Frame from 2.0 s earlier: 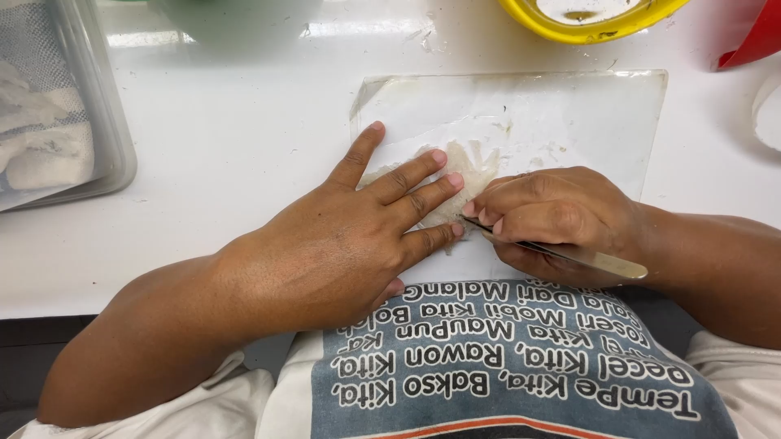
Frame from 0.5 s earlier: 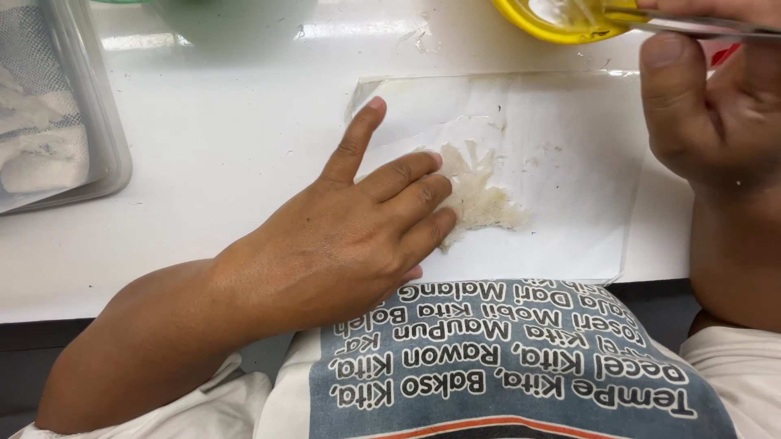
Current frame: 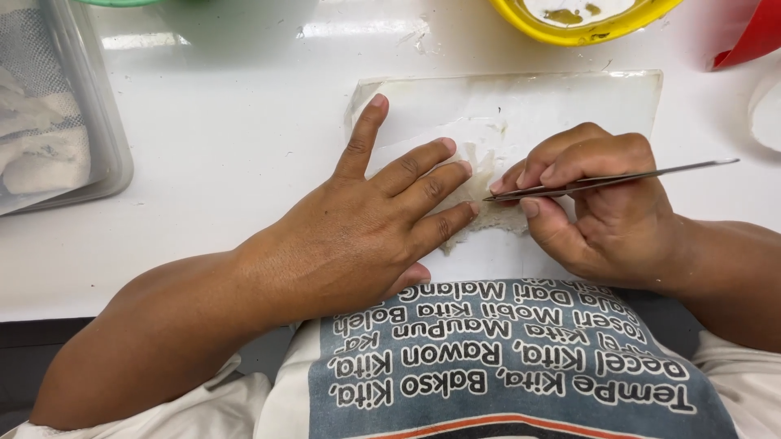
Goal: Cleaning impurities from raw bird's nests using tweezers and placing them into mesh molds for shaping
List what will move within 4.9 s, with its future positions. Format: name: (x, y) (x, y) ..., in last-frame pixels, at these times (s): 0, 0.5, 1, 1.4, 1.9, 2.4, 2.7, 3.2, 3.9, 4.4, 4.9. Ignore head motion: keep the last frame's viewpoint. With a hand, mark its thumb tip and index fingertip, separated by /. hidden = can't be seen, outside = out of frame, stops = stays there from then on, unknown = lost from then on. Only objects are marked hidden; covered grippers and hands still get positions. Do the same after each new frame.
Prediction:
metal tweezers: (610, 180) (587, 217) (558, 234) (561, 238) (563, 237) (558, 239) (567, 246) (729, 105) (588, 209) (565, 217) (588, 222)
pale bird's nest piece: (478, 195) (470, 199) (463, 198) (459, 196) (458, 196) (459, 197) (461, 196) (476, 197) (465, 198) (458, 196) (459, 197)
left hand: (424, 279)/(474, 207) (423, 281)/(483, 218) (418, 281)/(479, 217) (414, 282)/(476, 216) (414, 282)/(477, 218) (413, 281)/(478, 217) (411, 282)/(479, 217) (415, 274)/(458, 211) (410, 285)/(463, 212) (400, 285)/(455, 211) (398, 286)/(455, 211)
right hand: (530, 202)/(553, 176) (516, 225)/(530, 204) (508, 231)/(506, 212) (505, 231)/(513, 228) (506, 230)/(510, 220) (507, 238)/(508, 220) (510, 244)/(521, 227) (762, 134)/(733, 82) (513, 216)/(528, 208) (503, 222)/(508, 209) (508, 219)/(527, 216)

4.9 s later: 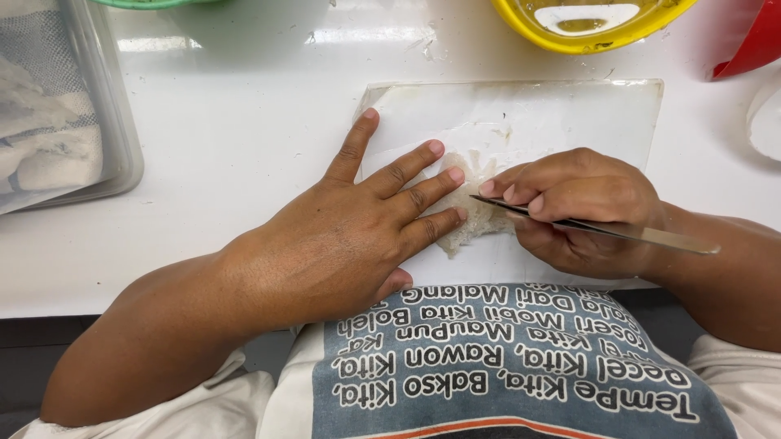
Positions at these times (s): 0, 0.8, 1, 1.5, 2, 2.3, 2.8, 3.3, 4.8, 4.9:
metal tweezers: (592, 226) (559, 221) (580, 219) (579, 221) (568, 224) (577, 226) (561, 220) (559, 218) (573, 192) (578, 189)
left hand: (404, 285)/(461, 213) (403, 286)/(461, 214) (402, 286)/(461, 213) (403, 286)/(461, 214) (401, 286)/(461, 214) (401, 286)/(462, 214) (402, 286)/(462, 215) (398, 288)/(460, 214) (405, 279)/(465, 198) (405, 279)/(465, 198)
right hand: (513, 222)/(532, 218) (503, 226)/(512, 221) (506, 223)/(518, 218) (508, 222)/(522, 214) (505, 221)/(518, 213) (510, 224)/(526, 216) (501, 221)/(511, 207) (501, 218)/(511, 207) (499, 195)/(521, 185) (498, 197)/(515, 181)

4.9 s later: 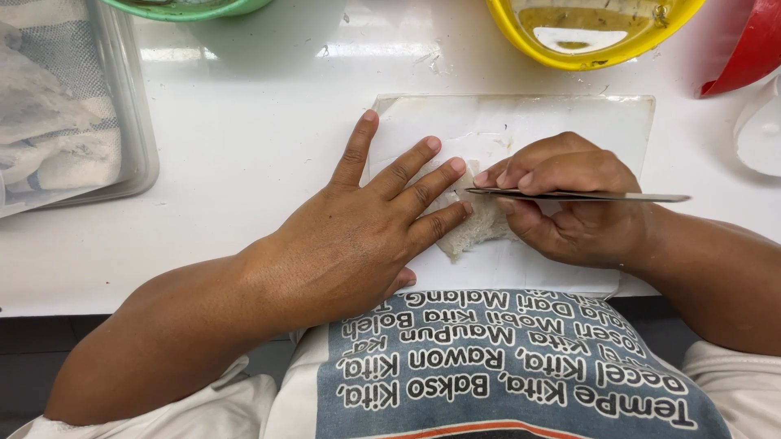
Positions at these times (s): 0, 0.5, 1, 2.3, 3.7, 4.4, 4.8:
metal tweezers: (576, 195) (567, 198) (560, 202) (569, 195) (690, 143) (563, 193) (622, 162)
left hand: (410, 280)/(469, 203) (410, 281)/(471, 203) (411, 282)/(472, 203) (416, 288)/(475, 204) (389, 240)/(401, 183) (415, 275)/(457, 201) (421, 273)/(466, 204)
right hand: (501, 203)/(517, 187) (503, 203)/(518, 191) (501, 209)/(514, 193) (503, 204)/(518, 186) (704, 150)/(702, 120) (500, 197)/(527, 193) (533, 185)/(573, 170)

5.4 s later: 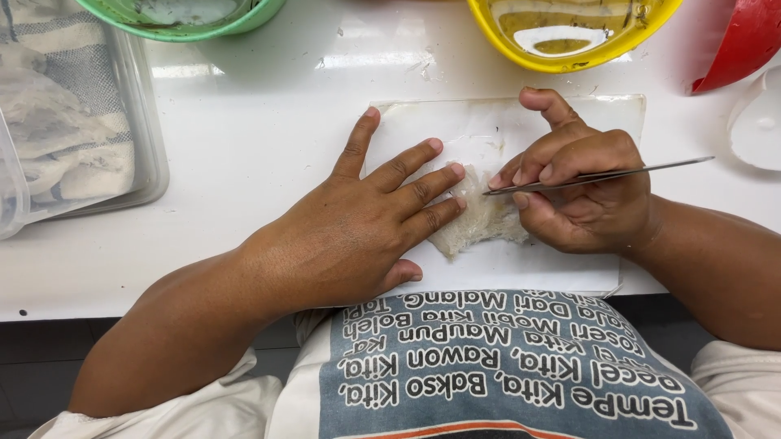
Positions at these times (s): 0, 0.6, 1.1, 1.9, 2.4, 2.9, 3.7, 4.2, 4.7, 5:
metal tweezers: (598, 176) (545, 190) (616, 201) (490, 215) (540, 190) (520, 215) (511, 222) (497, 225) (675, 16) (459, 224)
pale bird's nest piece: (473, 211) (468, 211) (468, 213) (426, 214) (444, 211) (445, 206) (442, 206) (443, 206) (442, 211) (418, 207)
left hand: (414, 277)/(462, 201) (408, 276)/(457, 200) (407, 276)/(458, 202) (379, 269)/(403, 187) (388, 280)/(428, 202) (396, 282)/(430, 214) (386, 271)/(428, 209) (386, 271)/(427, 210) (336, 227)/(349, 158) (357, 266)/(377, 199)
right hand: (516, 195)/(555, 179) (489, 195)/(515, 185) (533, 192)/(575, 187) (448, 217)/(463, 212) (483, 211)/(505, 195) (474, 239)/(489, 226) (467, 236)/(480, 229) (461, 238)/(468, 229) (697, 29)/(684, 66) (431, 217)/(438, 214)

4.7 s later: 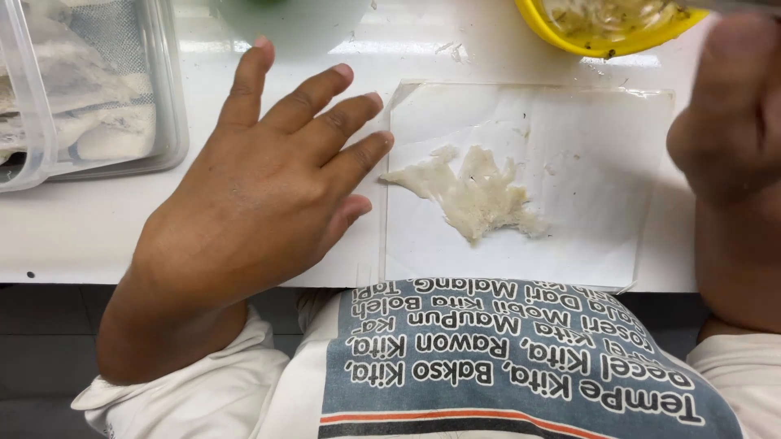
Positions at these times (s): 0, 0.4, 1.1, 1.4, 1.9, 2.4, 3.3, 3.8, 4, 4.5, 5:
metal tweezers: (732, 5) (501, 200) (492, 210) (493, 210) (686, 115) (650, 105) (713, 288) stops
pale bird's nest piece: (471, 194) (445, 190) (432, 179) (435, 176) (438, 164) (438, 164) (506, 122) (551, 93) (553, 94) (571, 99) (472, 183)
white laminated sheet: (527, 183) (527, 183) (527, 183) (527, 183) (527, 183) (484, 165) (504, 128) (488, 160) (464, 169) (504, 150) (504, 150)
left hand: (363, 204)/(382, 134) (378, 246)/(403, 179) (379, 245)/(405, 183) (381, 245)/(405, 184) (381, 260)/(404, 206) (390, 239)/(403, 249) (423, 254)/(455, 223) (440, 269)/(473, 228) (349, 261)/(367, 259) (175, 293)/(213, 260) (373, 269)/(376, 266)
right hand: (749, 22)/(728, 62) (457, 200)/(467, 196) (452, 209)/(465, 209) (455, 208)/(464, 205) (634, 98)/(629, 77) (696, 97)/(688, 80) (424, 226)/(410, 107) (704, 52)/(560, 7) (713, 49)/(569, 4) (733, 50)/(582, 16) (561, 150)/(446, 96)

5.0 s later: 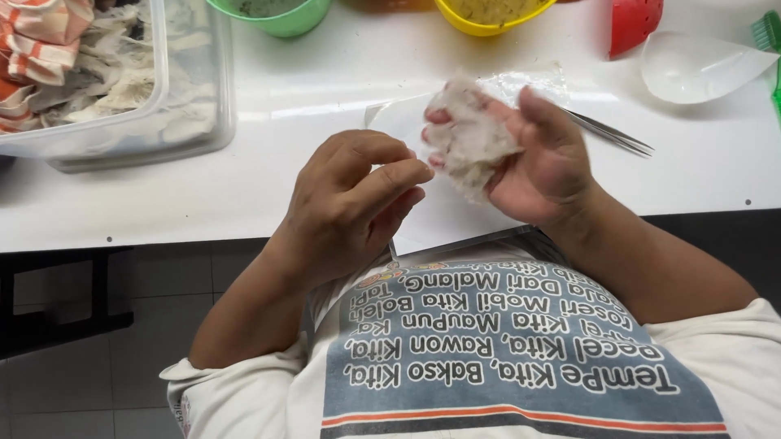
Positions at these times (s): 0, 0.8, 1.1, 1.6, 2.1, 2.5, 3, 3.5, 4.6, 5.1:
metal tweezers: (600, 129) (575, 118) (571, 116) (622, 103) (524, 169) (536, 168) (527, 174) (533, 169) hidden (551, 196)
pale bird's nest piece: (471, 138) (480, 157) (480, 157) (476, 163) (470, 165) (471, 164) (471, 164) (470, 165) (474, 163) (467, 149)
left hand: (416, 183)/(422, 172) (409, 178)/(413, 160) (439, 165)/(444, 170) (442, 205)/(465, 176) (440, 213)/(466, 181) (441, 213)/(466, 183) (441, 213)/(467, 182) (440, 214)/(467, 183) (436, 204)/(464, 168) (439, 232)/(468, 201)
right hand: (527, 95)/(448, 92) (517, 125)/(504, 91) (599, 132)/(594, 96) (567, 127)/(575, 113) (487, 176)/(492, 163) (492, 177)/(506, 163) (489, 177)/(496, 169) (491, 178)/(503, 163) (605, 69)/(620, 60) (503, 199)/(518, 192)

